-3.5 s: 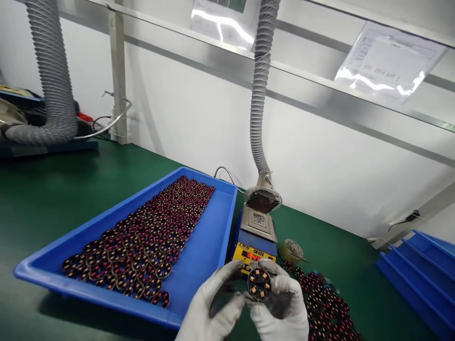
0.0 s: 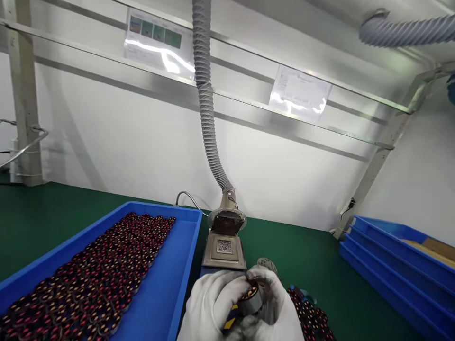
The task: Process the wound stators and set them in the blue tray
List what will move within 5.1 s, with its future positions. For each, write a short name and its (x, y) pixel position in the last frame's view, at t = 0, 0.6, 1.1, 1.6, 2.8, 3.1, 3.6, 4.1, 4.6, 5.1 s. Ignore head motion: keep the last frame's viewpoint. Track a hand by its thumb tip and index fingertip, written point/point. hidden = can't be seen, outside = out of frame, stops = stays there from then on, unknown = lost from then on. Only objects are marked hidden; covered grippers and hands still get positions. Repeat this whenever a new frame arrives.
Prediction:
stator with copper windings: (250, 297) (237, 295) (244, 302) (241, 310) (242, 318) (245, 332) (243, 318) (231, 292) (232, 289) (231, 288)
left hand: (241, 306)/(249, 284) (239, 303)/(240, 276) (231, 302)/(244, 291) (236, 313)/(246, 300) (231, 303)/(235, 313) outside/(244, 337) (239, 310)/(240, 318) (216, 297)/(229, 285) (197, 273)/(208, 270) (237, 301)/(240, 273)
right hand: (246, 303)/(249, 278) (240, 303)/(241, 278) (286, 281)/(276, 298) (245, 307)/(250, 304) (283, 288)/(293, 284) (257, 327)/(247, 297) (258, 280)/(258, 287) (233, 299)/(224, 273) (243, 291)/(228, 270) (246, 281)/(236, 267)

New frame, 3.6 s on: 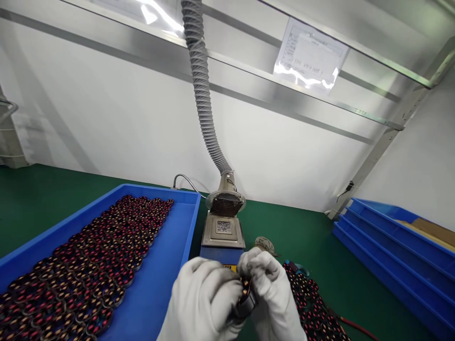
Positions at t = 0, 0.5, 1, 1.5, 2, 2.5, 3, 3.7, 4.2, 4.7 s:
stator with copper windings: (243, 298) (231, 274) (232, 272) (231, 271) (225, 272) (222, 276) (234, 265) (226, 275) (227, 273) (232, 274)
left hand: (238, 290)/(240, 297) (215, 278)/(228, 268) (193, 256)/(205, 254) (237, 283)/(239, 257) (225, 282)/(226, 257) (194, 257)/(198, 254) (199, 257)/(201, 247) (200, 257)/(197, 249) (195, 266)/(194, 259) (216, 269)/(215, 242)
right hand: (259, 263)/(259, 269) (233, 283)/(223, 255) (243, 274)/(227, 253) (247, 264)/(235, 250) (237, 265)/(222, 258) (233, 271)/(221, 260) (246, 259)/(234, 251) (239, 265)/(225, 262) (242, 271)/(228, 263) (227, 281)/(242, 269)

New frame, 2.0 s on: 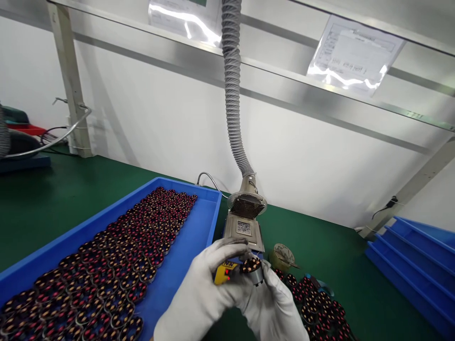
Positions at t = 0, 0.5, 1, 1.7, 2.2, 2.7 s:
stator with copper windings: (252, 271) (250, 274) (260, 265) (254, 274) (254, 272) (258, 274)
left hand: (251, 280)/(254, 257) (225, 251)/(229, 248) (229, 252)/(230, 243) (231, 251)/(228, 243) (227, 259)/(227, 252) (246, 265)/(244, 240)
right hand: (265, 266)/(249, 257) (262, 271)/(248, 259) (274, 262)/(260, 252) (268, 266)/(252, 260) (270, 273)/(256, 263) (253, 280)/(270, 271)

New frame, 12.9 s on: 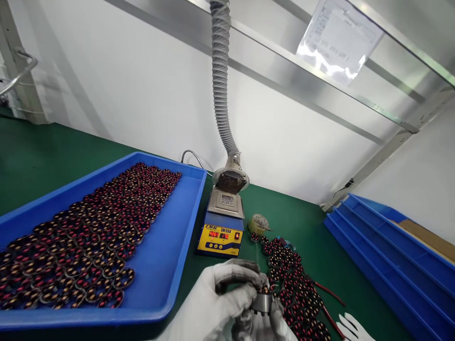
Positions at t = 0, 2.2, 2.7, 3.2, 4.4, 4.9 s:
stator with copper windings: (262, 298) (176, 256) hidden hidden hidden hidden
right hand: (294, 316)/(297, 295) (171, 264)/(174, 256) (158, 254)/(153, 256) (314, 249)/(313, 236) (268, 220)/(258, 209) (274, 220)/(261, 211)

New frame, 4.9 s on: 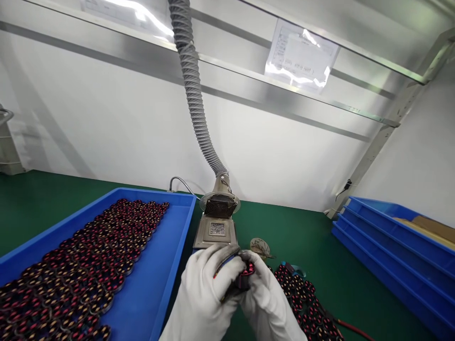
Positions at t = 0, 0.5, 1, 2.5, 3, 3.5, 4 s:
stator with red windings: (244, 275) (249, 286) (246, 275) (242, 278) (233, 277) (242, 272) (240, 284)
left hand: (236, 276)/(244, 260) (248, 300)/(250, 270) (237, 285)/(244, 266) (245, 297)/(250, 262) (225, 270)/(228, 259) (235, 286)/(237, 255) (217, 266)/(216, 272)
right hand: (259, 270)/(244, 254) (254, 293)/(254, 277) (264, 284)/(258, 250) (257, 266)/(238, 261) (243, 284)/(231, 261) (260, 265)/(238, 263) (256, 277)/(234, 265)

